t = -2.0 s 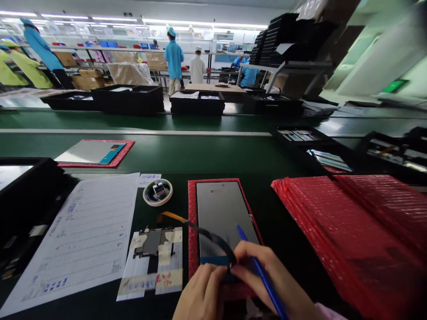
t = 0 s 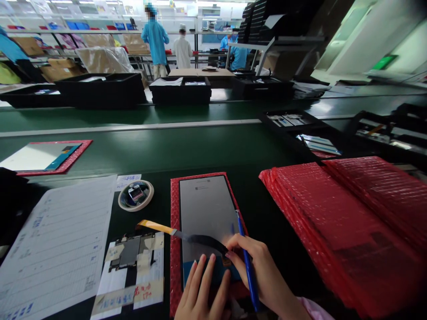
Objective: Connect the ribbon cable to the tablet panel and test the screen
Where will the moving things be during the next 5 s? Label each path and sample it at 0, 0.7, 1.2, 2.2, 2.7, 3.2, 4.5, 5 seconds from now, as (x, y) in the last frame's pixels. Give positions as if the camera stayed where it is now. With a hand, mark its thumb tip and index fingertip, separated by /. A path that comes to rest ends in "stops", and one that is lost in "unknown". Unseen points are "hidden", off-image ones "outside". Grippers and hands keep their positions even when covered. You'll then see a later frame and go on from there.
tablet display panel: (209, 227) (209, 227) (209, 227) (213, 230) (181, 223) outside (135, 182) (139, 185)
black and orange ribbon cable: (190, 237) (190, 237) (190, 237) (188, 224) (131, 296) hidden hidden hidden
blue pen tool: (248, 260) (248, 260) (249, 261) (266, 238) (233, 260) (205, 278) hidden hidden
left hand: (227, 301)/(230, 273) (225, 300)/(230, 271) (228, 303)/(230, 271) (198, 278)/(187, 241) unknown
right hand: (230, 250)/(229, 258) (229, 251)/(229, 259) (229, 252)/(230, 260) (237, 227)/(240, 211) (183, 319)/(180, 278) (198, 293)/(186, 284) unknown

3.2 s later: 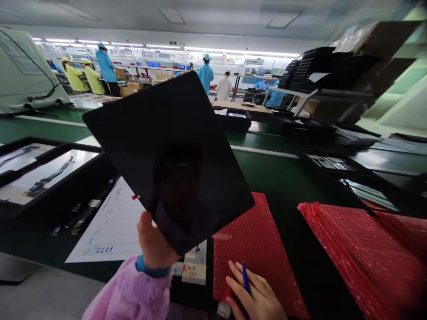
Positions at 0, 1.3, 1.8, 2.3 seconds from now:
tablet display panel: (172, 158) (205, 182) (208, 184) (224, 190)
blue pen tool: (246, 278) hidden hidden (233, 252)
left hand: (144, 207)/(181, 190) (177, 183)/(212, 193) (178, 184)/(213, 192) (186, 182)/(223, 191)

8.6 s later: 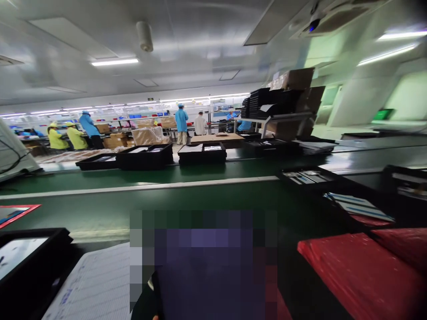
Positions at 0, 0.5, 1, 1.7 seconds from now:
blue pen tool: hidden hidden outside (266, 179)

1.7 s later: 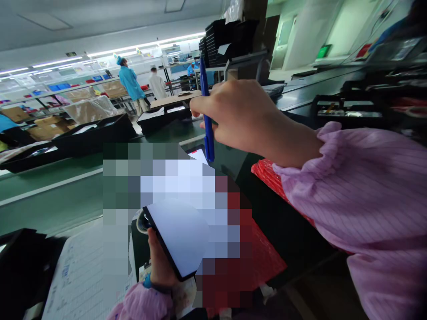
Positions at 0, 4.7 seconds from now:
tablet display panel: (187, 220) (232, 216)
blue pen tool: (206, 108) (262, 191)
right hand: (209, 115)/(199, 111) (234, 193)/(235, 178)

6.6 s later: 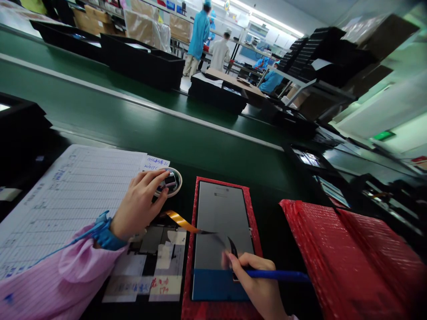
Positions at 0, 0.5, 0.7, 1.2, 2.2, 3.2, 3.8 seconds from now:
blue pen tool: (274, 275) (288, 289) (281, 284) (276, 282) (293, 312) (180, 313) (237, 288)
left hand: (168, 188)/(171, 173) (166, 187)/(170, 172) (166, 186)/(170, 172) (166, 186)/(168, 172) (165, 187)/(169, 173) (164, 186)/(167, 172) (161, 183)/(163, 169)
right hand: (230, 254)/(237, 280) (242, 255)/(244, 276) (234, 254)/(244, 282) (235, 254)/(245, 281) (238, 264)/(231, 271) (174, 285)/(165, 278) (227, 265)/(223, 264)

